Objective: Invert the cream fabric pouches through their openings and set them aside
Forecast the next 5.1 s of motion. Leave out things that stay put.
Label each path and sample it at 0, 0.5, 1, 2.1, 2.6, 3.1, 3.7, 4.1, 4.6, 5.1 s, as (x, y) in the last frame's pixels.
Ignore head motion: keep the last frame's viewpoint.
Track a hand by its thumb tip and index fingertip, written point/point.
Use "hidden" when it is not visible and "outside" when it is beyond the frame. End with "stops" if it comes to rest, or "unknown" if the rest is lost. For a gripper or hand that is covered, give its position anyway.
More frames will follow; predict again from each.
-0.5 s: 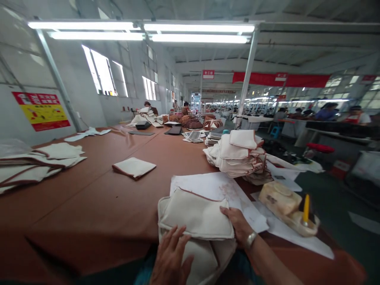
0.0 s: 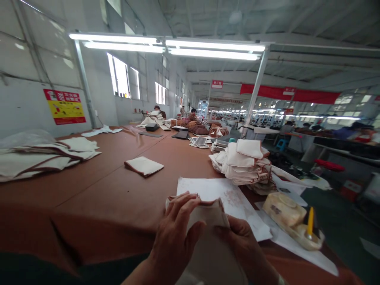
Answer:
cream fabric pouch with brown trim: (207, 249) outside outside outside outside outside outside outside outside outside
left hand: (200, 222)/(200, 205) (201, 269)/(191, 278) (186, 273)/outside outside outside outside outside outside outside outside

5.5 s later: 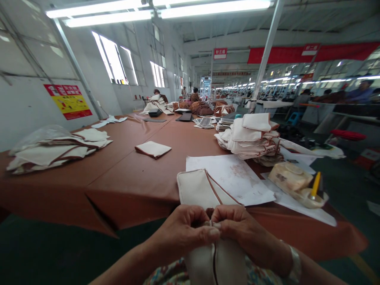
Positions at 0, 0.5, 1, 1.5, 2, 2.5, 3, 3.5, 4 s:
cream fabric pouch with brown trim: (214, 260) (216, 258) (218, 259) (217, 261) (221, 263) (223, 266) (225, 263) (222, 267) (225, 269)
left hand: (219, 233)/(208, 235) (209, 231)/(209, 237) (208, 231)/(209, 239) (219, 226)/(206, 241) (214, 236)/(211, 246) (213, 237)/(211, 245) (203, 240)/(207, 230) (210, 232)/(208, 241) (207, 241)/(212, 235)
right hand: (215, 232)/(217, 233) (218, 230)/(220, 231) (215, 228)/(217, 228) (226, 234)/(221, 242) (229, 218)/(228, 236) (229, 240)/(229, 246) (224, 230)/(228, 241) (219, 230)/(220, 242) (222, 238)/(225, 247)

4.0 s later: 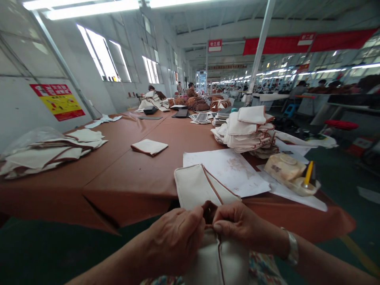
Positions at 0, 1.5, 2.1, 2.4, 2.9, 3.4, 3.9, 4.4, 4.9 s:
cream fabric pouch with brown trim: (217, 257) (214, 257) (237, 241) outside (201, 247) (211, 238) (210, 229) (207, 236) (208, 244)
left hand: (199, 232)/(205, 226) (217, 229)/(207, 240) (187, 223)/(180, 229) (207, 253)/(188, 258) (180, 233)/(180, 230) (203, 212)/(207, 207) (201, 204)/(205, 214) (208, 213)/(203, 217) (206, 220)/(201, 227)
right hand: (215, 228)/(218, 236) (215, 230)/(222, 237) (253, 178)/(245, 189) outside/(202, 262) (235, 246)/(216, 228) (222, 212)/(220, 208) (215, 201)/(214, 211) (218, 210)/(215, 216) (217, 215)/(218, 221)

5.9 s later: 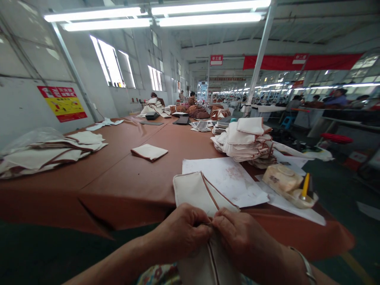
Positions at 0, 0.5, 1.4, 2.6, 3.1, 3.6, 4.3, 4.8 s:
cream fabric pouch with brown trim: (208, 261) (205, 254) (207, 268) (208, 273) (201, 276) (206, 279) (212, 279) (213, 276)
left hand: (209, 234)/(207, 244) (205, 233)/(202, 241) (207, 246)/(202, 253) (205, 249)/(197, 263) (202, 235)/(204, 257) (210, 251)/(191, 265) (211, 246)/(199, 258) (211, 243)/(199, 260)
right hand: (219, 232)/(212, 237) (226, 210)/(225, 216) (222, 237)/(215, 241) (209, 242)/(209, 244) (218, 253)/(207, 252) (225, 264)/(214, 247) (219, 245)/(225, 255) (221, 251)/(226, 257)

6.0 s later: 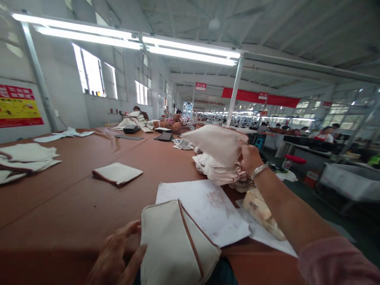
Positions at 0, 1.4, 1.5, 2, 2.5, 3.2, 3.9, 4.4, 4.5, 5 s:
cream fabric pouch with brown trim: (166, 241) (181, 258) (183, 248) outside outside outside outside outside outside outside
cream fabric pouch with brown trim: (203, 248) (203, 248) (207, 226) (193, 224) stops
left hand: (139, 246)/(135, 227) (179, 223)/(176, 228) (174, 223)/(173, 227) outside outside outside outside outside outside outside
right hand: (236, 137)/(234, 143) (195, 215)/(195, 216) (199, 204)/(199, 201) (162, 265)/(182, 269) unknown

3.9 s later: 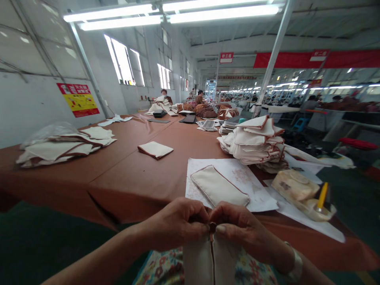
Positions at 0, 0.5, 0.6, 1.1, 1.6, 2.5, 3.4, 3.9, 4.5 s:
cream fabric pouch with brown trim: (211, 260) (213, 263) (213, 265) (210, 265) (209, 268) (214, 272) (211, 274) (210, 276) (209, 281)
left hand: (210, 231)/(206, 234) (215, 238)/(207, 239) (213, 239)/(205, 243) (208, 238)/(202, 240) (206, 239)/(200, 246) (216, 244)/(212, 252) (213, 249)/(214, 252) (210, 245)/(211, 250) (204, 252)/(205, 254)
right hand: (219, 230)/(214, 228) (216, 229)/(218, 234) (215, 228)/(217, 232) (213, 227)/(214, 230) (212, 216)/(218, 232) (225, 251)/(227, 242) (219, 247)/(222, 245) (225, 247)/(217, 241) (226, 245)/(219, 250)

